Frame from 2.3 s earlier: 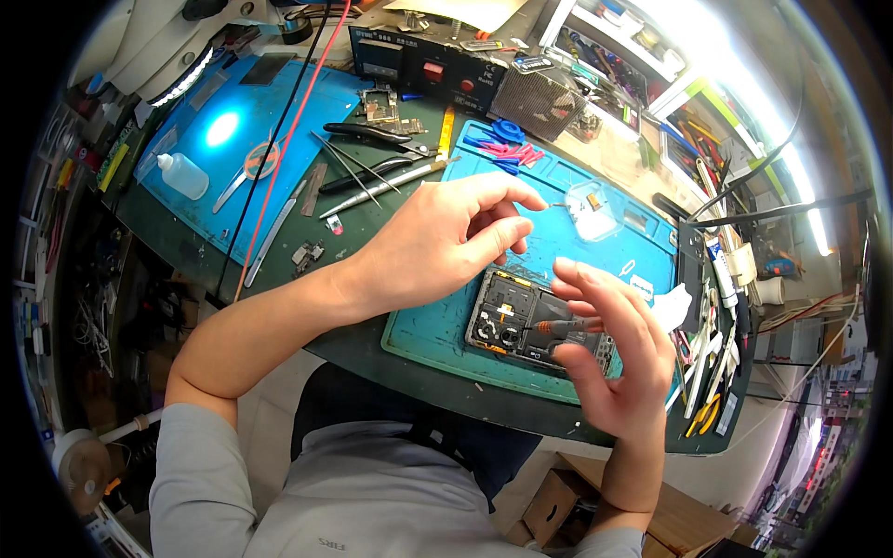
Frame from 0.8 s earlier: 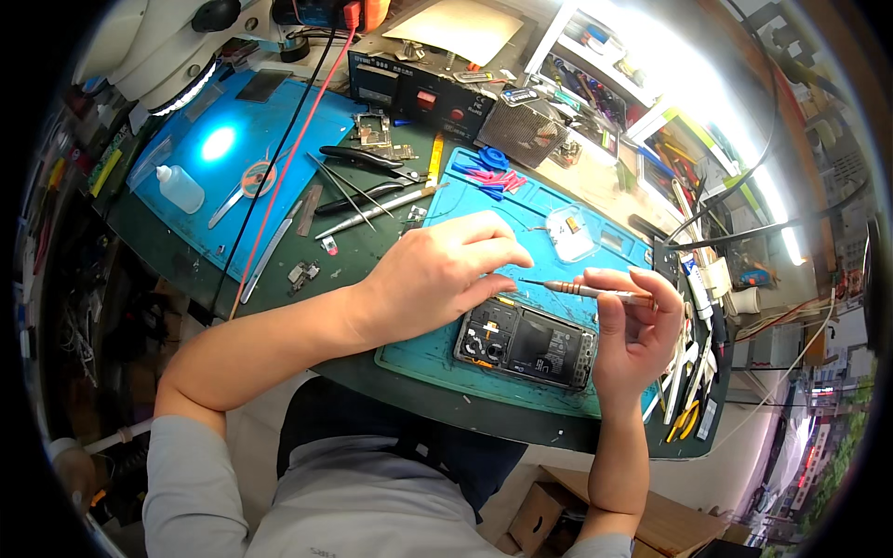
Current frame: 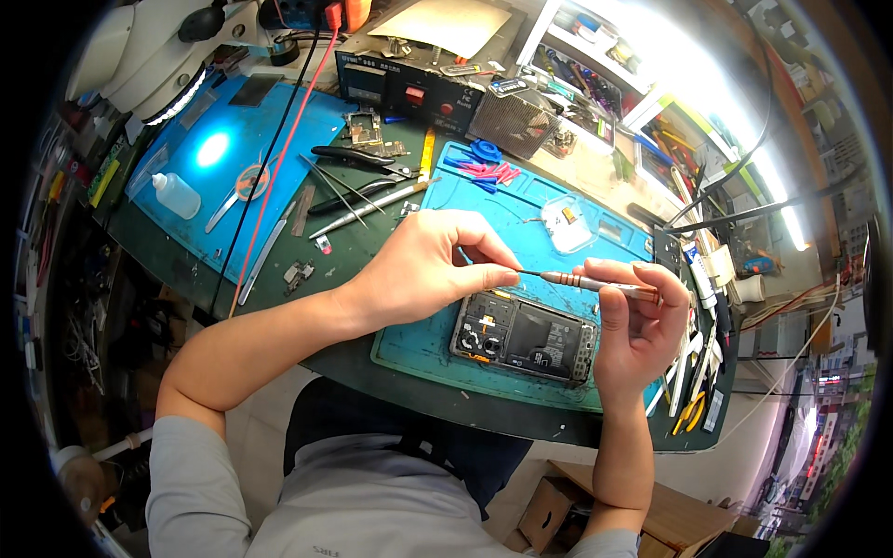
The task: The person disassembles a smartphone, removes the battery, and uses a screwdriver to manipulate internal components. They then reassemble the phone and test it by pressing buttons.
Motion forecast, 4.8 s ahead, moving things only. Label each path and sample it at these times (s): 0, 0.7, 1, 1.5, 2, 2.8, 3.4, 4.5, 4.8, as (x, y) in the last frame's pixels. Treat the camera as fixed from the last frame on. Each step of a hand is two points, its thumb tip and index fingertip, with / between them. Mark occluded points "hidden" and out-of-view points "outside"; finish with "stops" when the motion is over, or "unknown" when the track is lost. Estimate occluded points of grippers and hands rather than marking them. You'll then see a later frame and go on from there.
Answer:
precision screwdriver with orange rings: (592, 285) (577, 299) (540, 312) (530, 305) (528, 296) (622, 247) (605, 238) (580, 260) (579, 265)
left hand: (505, 281)/(508, 273) (472, 270)/(506, 274) (455, 296)/(489, 309) (455, 279)/(480, 289) (454, 269)/(484, 276) (455, 270)/(483, 275) (457, 268)/(483, 275) (500, 262)/(506, 252) (499, 267)/(497, 258)
right hand: (600, 292)/(637, 265) (580, 301)/(619, 250) (528, 312)/(550, 264) (512, 315)/(511, 264) (511, 299)/(512, 232) (636, 246)/(656, 215) (618, 236)/(633, 211) (588, 260)/(611, 229) (587, 266)/(613, 232)

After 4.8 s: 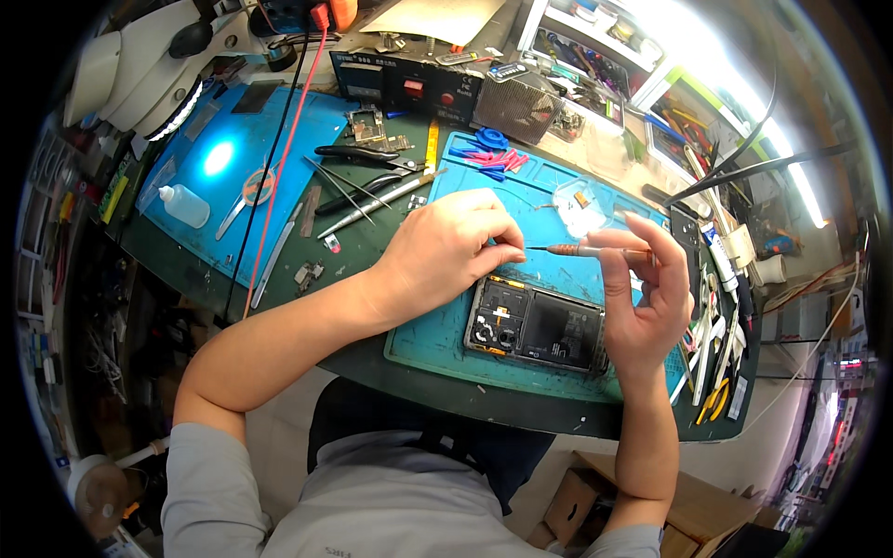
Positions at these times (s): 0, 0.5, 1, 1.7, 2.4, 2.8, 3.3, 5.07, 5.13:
precision screwdriver with orange rings: (593, 251) (588, 262) (573, 294) (561, 349) (543, 352) (552, 348) (554, 345) (589, 328) (589, 327)
left hand: (512, 257)/(510, 248) (515, 268)/(506, 255) (514, 293)/(506, 278) (485, 354)/(510, 344) (484, 351)/(507, 341) (510, 249)/(510, 239) (521, 244)/(518, 235) (499, 334)/(517, 310) (498, 335)/(516, 310)
right hand: (602, 252)/(627, 215) (591, 259)/(616, 219) (567, 290)/(588, 247) (542, 347)/(551, 307) (544, 366)/(530, 337) (542, 360)/(534, 313) (534, 357)/(536, 299) (574, 337)/(637, 261) (572, 335)/(633, 257)

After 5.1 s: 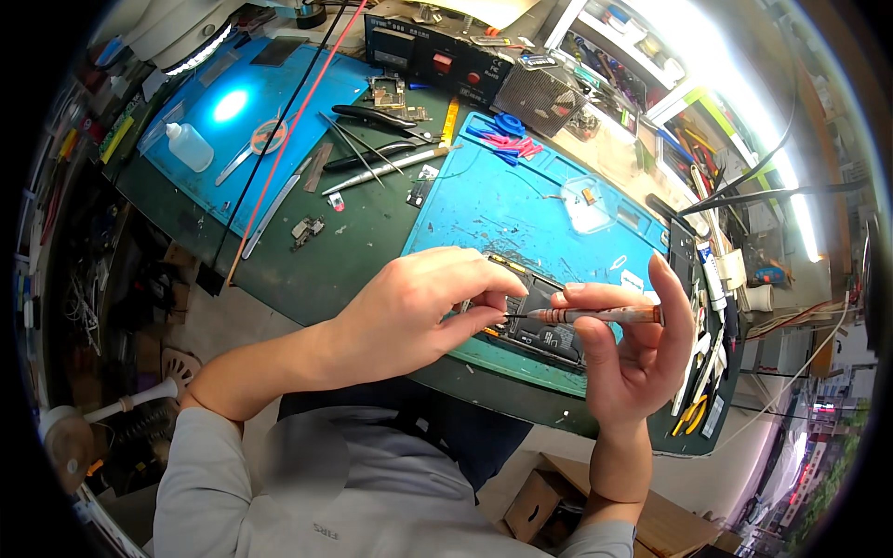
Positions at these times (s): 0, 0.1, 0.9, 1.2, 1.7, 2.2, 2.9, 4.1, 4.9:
precision screwdriver with orange rings: (590, 315) (590, 315) (570, 258) (566, 247) (555, 250) (553, 248) (549, 244) (549, 240) (601, 229)
left hand: (495, 315)/(517, 292) (494, 315)/(516, 292) (488, 263)/(509, 236) (485, 264)/(511, 250) (483, 264)/(506, 252) (498, 230)/(502, 219) (519, 227)/(510, 216) (519, 211)/(528, 196) (523, 244)/(545, 223)
right hand: (572, 324)/(645, 255) (571, 322)/(641, 251) (557, 258)/(599, 204) (555, 244)/(581, 192) (546, 255)/(557, 206) (551, 241)/(570, 186) (555, 234)/(566, 168) (550, 234)/(563, 164) (609, 223)/(644, 172)

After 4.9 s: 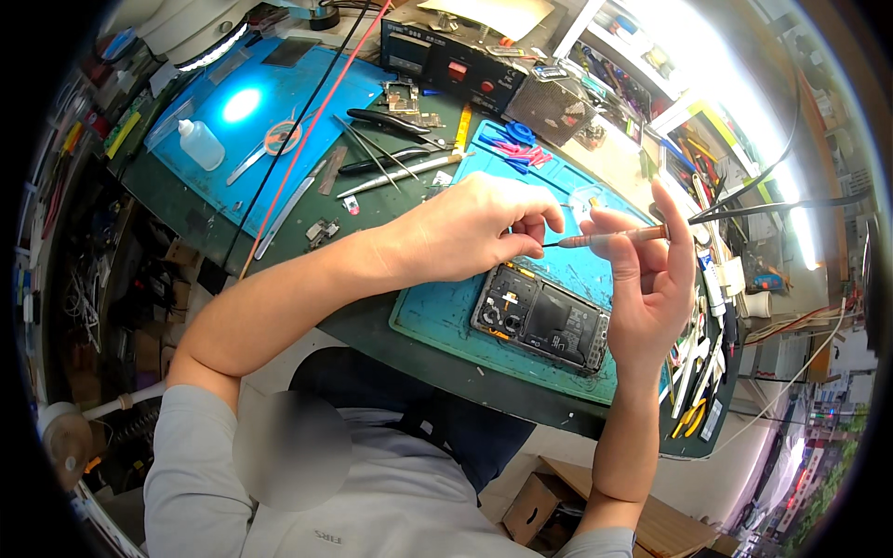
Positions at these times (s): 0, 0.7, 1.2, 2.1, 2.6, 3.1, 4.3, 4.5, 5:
precision screwdriver with orange rings: (608, 237) (547, 322) (545, 322) (552, 314) (548, 316) (588, 297) (528, 300) (529, 298) (547, 290)
left hand: (532, 250)/(554, 231) (455, 348)/(494, 324) (472, 307)/(497, 283) (527, 224)/(526, 210) (512, 222)/(523, 208) (499, 299)/(522, 277) (466, 312)/(487, 294) (464, 308)/(484, 291) (471, 306)/(491, 293)
right hand: (616, 232)/(650, 183) (534, 324)/(546, 282) (539, 324)/(545, 275) (524, 328)/(535, 268) (517, 330)/(528, 268) (591, 297)/(646, 234) (523, 302)/(532, 270) (526, 304)/(531, 270) (543, 291)/(560, 238)

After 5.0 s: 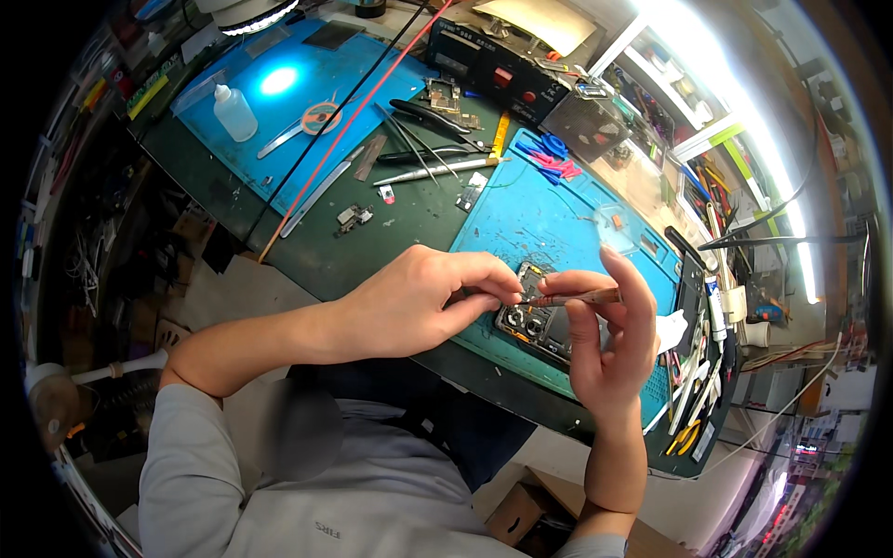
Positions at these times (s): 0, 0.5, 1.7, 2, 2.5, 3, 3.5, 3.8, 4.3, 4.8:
precision screwdriver with orange rings: (573, 297) (568, 297) (563, 294) (556, 289) (552, 289) (652, 258) (648, 248) (643, 259) (576, 293) (566, 322)
left hand: (496, 307)/(516, 296) (495, 307)/(512, 295) (495, 291)/(512, 278) (496, 290)/(512, 274) (497, 291)/(511, 276) (492, 285)/(509, 274) (486, 291)/(505, 282) (485, 290)/(504, 272) (495, 299)/(494, 289) (491, 326)/(509, 314)
right hand: (568, 298)/(592, 249) (561, 296)/(586, 245) (545, 293)/(570, 234) (536, 289)/(561, 226) (531, 295)/(562, 223) (658, 251)/(695, 214) (660, 247)/(678, 228) (649, 258)/(678, 235) (575, 293)/(610, 254) (557, 319)/(586, 276)

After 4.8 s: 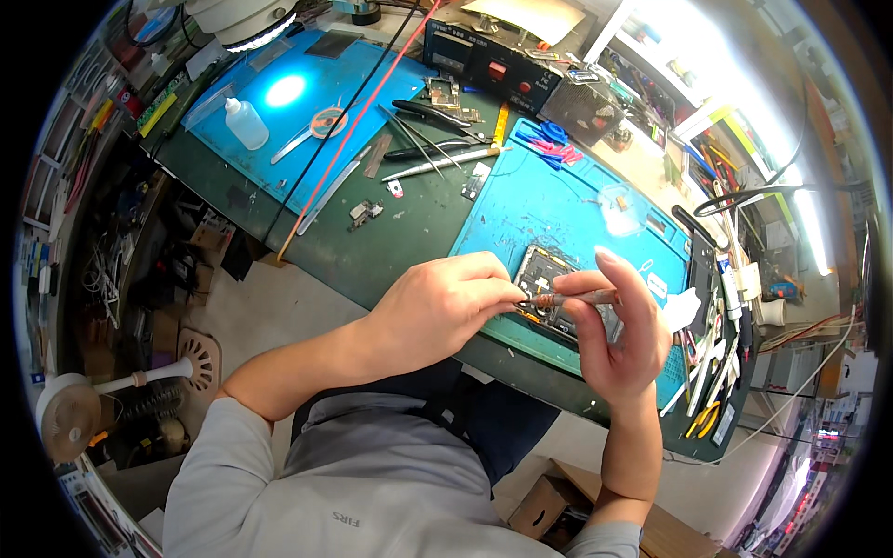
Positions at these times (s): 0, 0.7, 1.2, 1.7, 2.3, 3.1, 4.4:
precision screwdriver with orange rings: (572, 299) (558, 300) (562, 289) (559, 280) (562, 286) (556, 295) (659, 225)
left hand: (502, 309)/(519, 297) (490, 303)/(521, 294) (496, 295)/(522, 286) (497, 297)/(523, 288) (495, 297)/(516, 288) (496, 296)/(517, 287) (548, 228)/(566, 212)
right hand: (564, 297)/(587, 252) (559, 301)/(561, 259) (541, 293)/(562, 232) (542, 294)/(554, 232) (551, 290)/(565, 229) (537, 302)/(549, 240) (667, 224)/(685, 205)

